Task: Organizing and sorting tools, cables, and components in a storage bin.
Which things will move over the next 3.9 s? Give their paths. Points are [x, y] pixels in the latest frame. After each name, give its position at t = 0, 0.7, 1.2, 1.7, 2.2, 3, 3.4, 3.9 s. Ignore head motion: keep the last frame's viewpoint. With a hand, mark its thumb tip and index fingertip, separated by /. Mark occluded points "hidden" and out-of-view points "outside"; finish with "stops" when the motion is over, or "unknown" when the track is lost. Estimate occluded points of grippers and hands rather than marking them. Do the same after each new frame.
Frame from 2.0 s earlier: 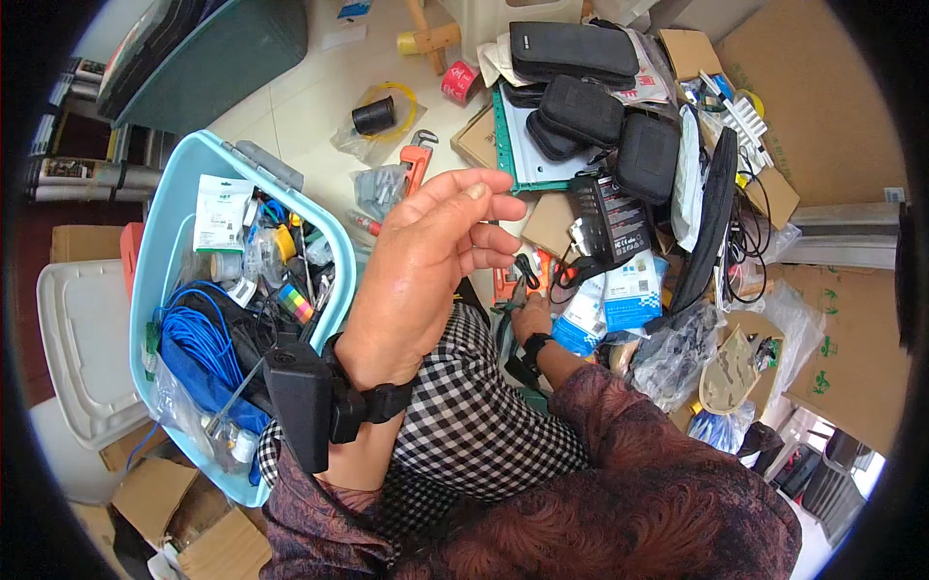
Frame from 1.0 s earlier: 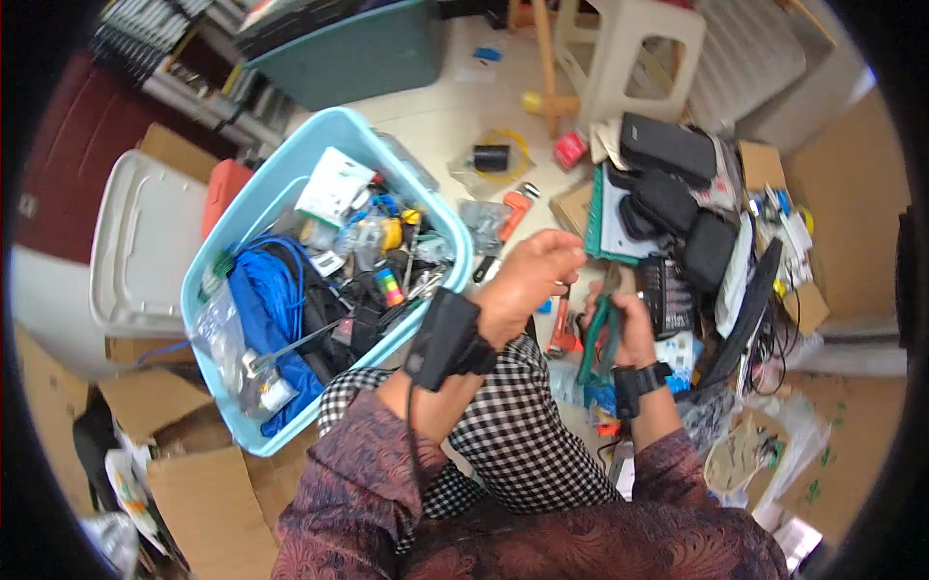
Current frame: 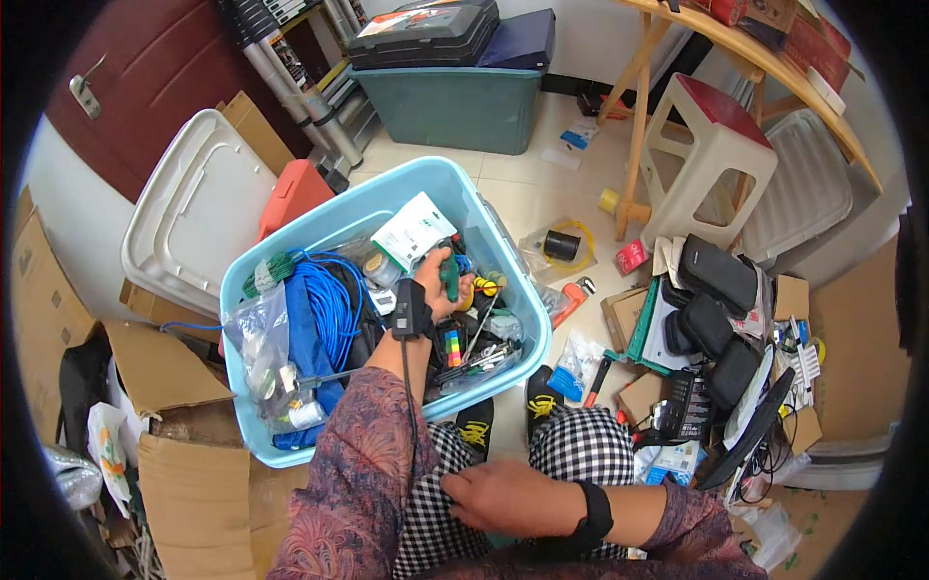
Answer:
green-handled pliers: [451, 275] [466, 260] stops
left hand: [445, 248]/[463, 268] [463, 243]/[452, 243] [572, 226]/[569, 213] [713, 386]/[713, 376] [702, 361]/[707, 363] [710, 370]/[713, 376] [700, 364]/[703, 373] [714, 370]/[715, 379]
right hand: [457, 512]/[460, 492] [488, 520]/[495, 503] [439, 503]/[455, 495] [596, 431]/[594, 433] [570, 420]/[588, 429] [564, 429]/[570, 425] [579, 427]/[591, 422] [569, 417]/[583, 420]

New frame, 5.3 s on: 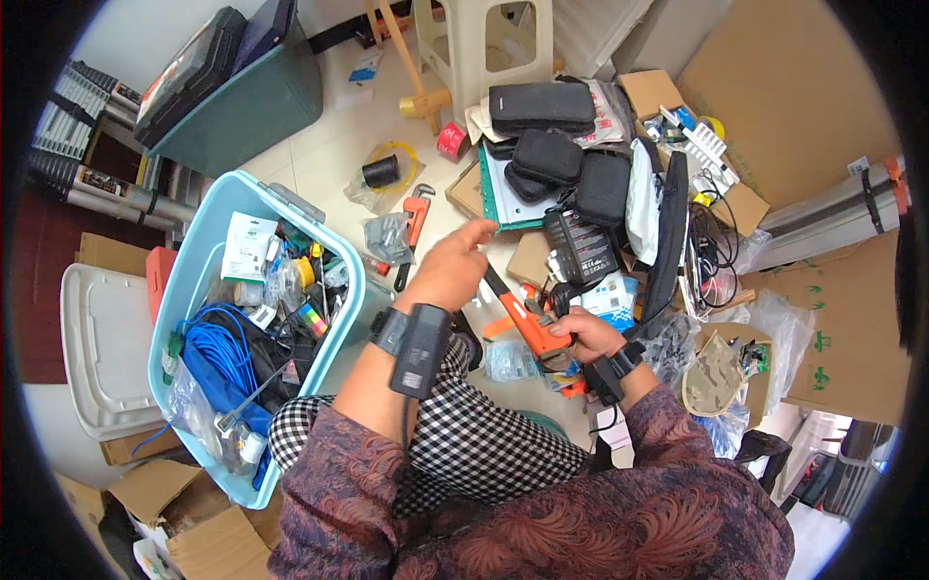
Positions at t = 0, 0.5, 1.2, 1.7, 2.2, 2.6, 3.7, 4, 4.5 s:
orange pipe wrench: [523, 316] [606, 306] [232, 247] [259, 269] [283, 253] [275, 249] [283, 241] stops
small coiled black cable: [557, 300] [485, 319] [321, 356] [326, 444] [330, 450] [325, 458] [322, 289] [303, 292] hidden
left hand: [480, 255]/[492, 229] [565, 281]/[543, 275] [271, 274]/[272, 284] [269, 302]/[264, 308] [299, 278]/[298, 289] [290, 251]/[294, 258] [301, 254]/[331, 245] [295, 276]/[315, 271] [258, 232]/[268, 226]
right hand: [552, 326]/[533, 319] [676, 270]/[612, 328] [314, 394]/[322, 395] [334, 457]/[327, 436] [347, 460]/[326, 433] [347, 465]/[313, 436] [316, 304]/[307, 290] [314, 311]/[305, 301] [245, 382]/[244, 390]

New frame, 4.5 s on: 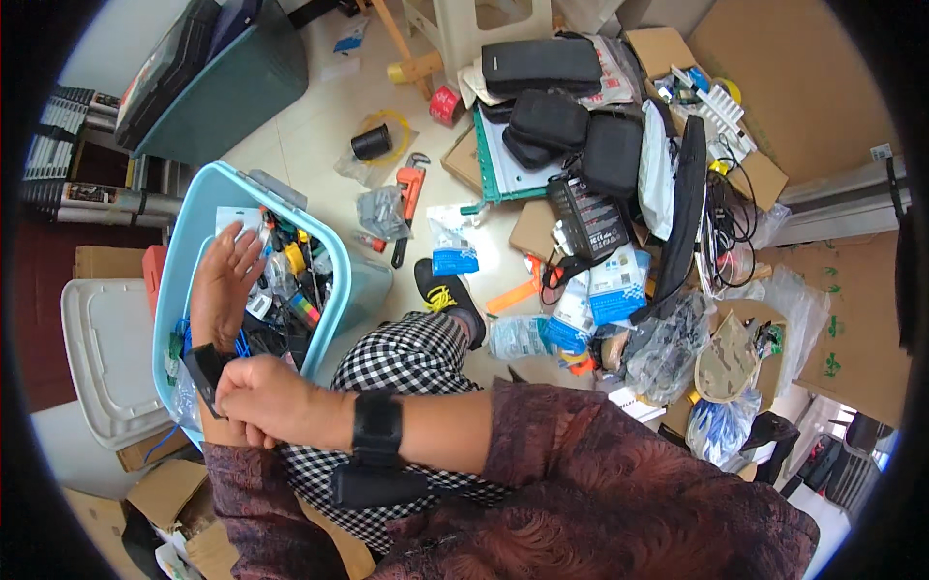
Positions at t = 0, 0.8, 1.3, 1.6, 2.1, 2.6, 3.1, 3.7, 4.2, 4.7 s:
clear bag with teal label: [520, 336] [520, 336] [501, 345] [501, 348] [499, 372] stops
blue and white packet: [453, 241] [453, 241] [453, 241] [453, 241] [453, 241] [453, 241] [453, 241] [434, 255] [438, 272] [244, 290]
left hand: [224, 237]/[238, 225] [163, 391]/[196, 345] [344, 280]/[365, 277] [374, 295]/[391, 290] [378, 296]/[393, 293] [383, 294]/[397, 294] [391, 295]/[404, 294] [400, 295]/[410, 294] [383, 272]/[390, 267] [301, 252]/[313, 225]
right hand: [224, 404]/[225, 411] [511, 358]/[513, 351] [499, 339]/[502, 322] [516, 339]/[518, 337] [504, 343]/[511, 342] [490, 326]/[495, 321] [505, 288]/[509, 282] [465, 282]/[475, 276] [481, 282]/[471, 271] [368, 248]/[343, 236]

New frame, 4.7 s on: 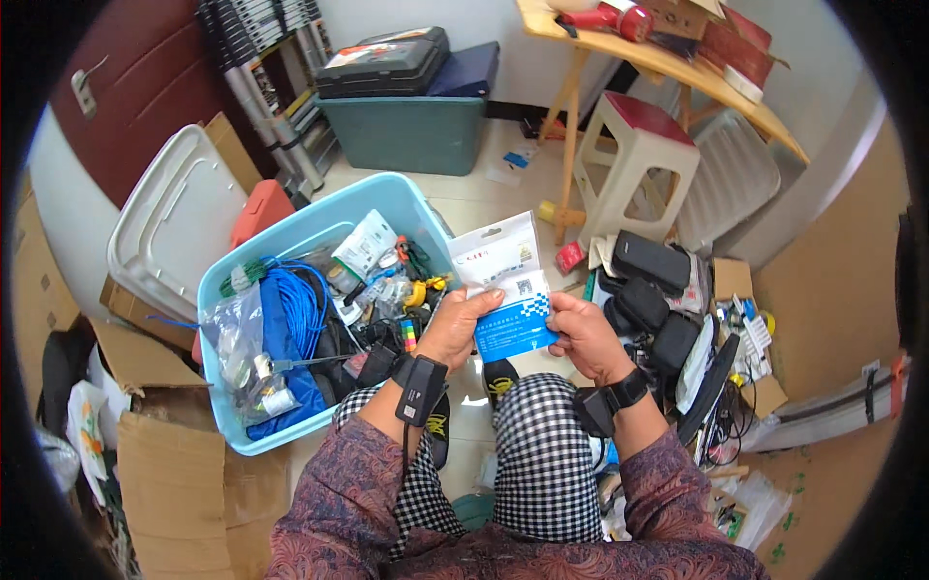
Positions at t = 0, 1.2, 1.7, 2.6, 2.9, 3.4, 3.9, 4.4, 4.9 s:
blue and white packet: [504, 287] [430, 275] hidden hidden hidden hidden hidden hidden hidden
left hand: [501, 293]/[507, 283] [461, 269]/[470, 263] [354, 295]/[357, 295] [433, 267]/[435, 263] [482, 273]/[486, 278] [537, 274]/[540, 279] [502, 271]/[503, 262] [503, 249]/[508, 243] [503, 251]/[509, 245]
right hand: [550, 319]/[532, 303] [482, 296]/[486, 259] [444, 375]/[442, 367] [459, 318]/[452, 309] [489, 315]/[496, 305] [529, 320]/[531, 313] [487, 331]/[488, 326] [480, 335]/[481, 329] [503, 348]/[503, 343]

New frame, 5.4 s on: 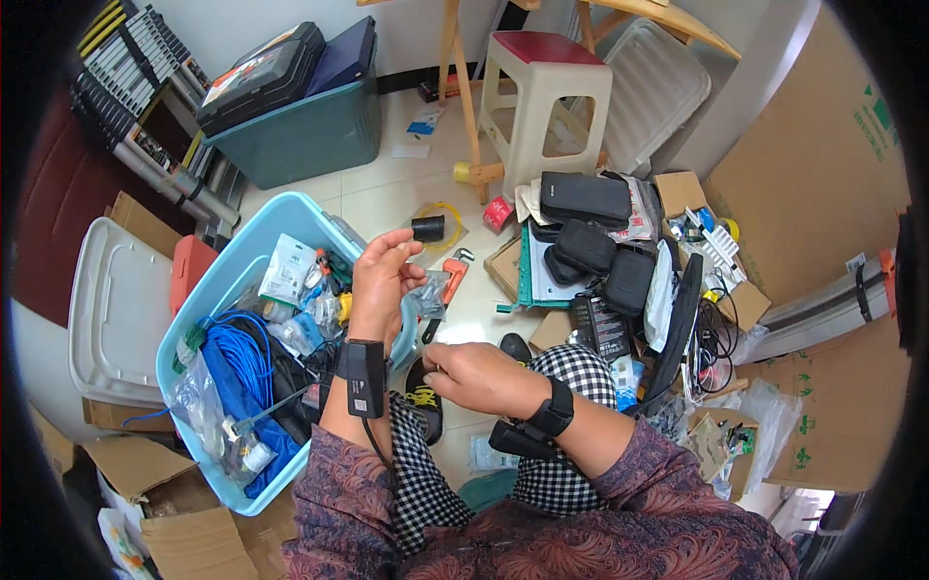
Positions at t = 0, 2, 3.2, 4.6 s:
left hand: [405, 246]/[409, 233] [515, 291]/[520, 290] [570, 326]/[571, 321] [481, 494]/[501, 478]
right hand: [436, 378]/[439, 368] [517, 559]/[476, 559] [581, 261]/[595, 234] unknown

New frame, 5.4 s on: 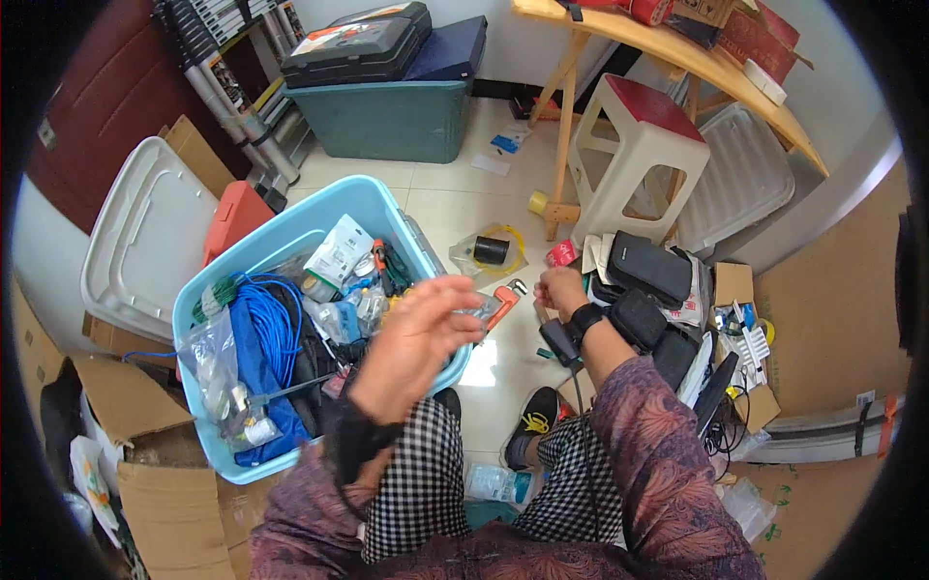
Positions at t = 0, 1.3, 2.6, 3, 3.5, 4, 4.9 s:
clear bag of gray parts: [493, 308] [493, 308] [516, 300] [495, 285] [527, 305] [403, 280] [354, 347]
left hand: [450, 293]/[468, 282] [552, 402]/[543, 391] [484, 291]/[517, 282] [468, 314]/[484, 281] [501, 309]/[519, 290] [388, 270]/[402, 267] [506, 278]/[501, 262]
right hand: [543, 274]/[540, 281] [497, 332]/[507, 332] [529, 361]/[530, 353] [565, 317]/[575, 289] [551, 313]/[544, 299] [535, 307]/[537, 310] [571, 294]/[569, 299]

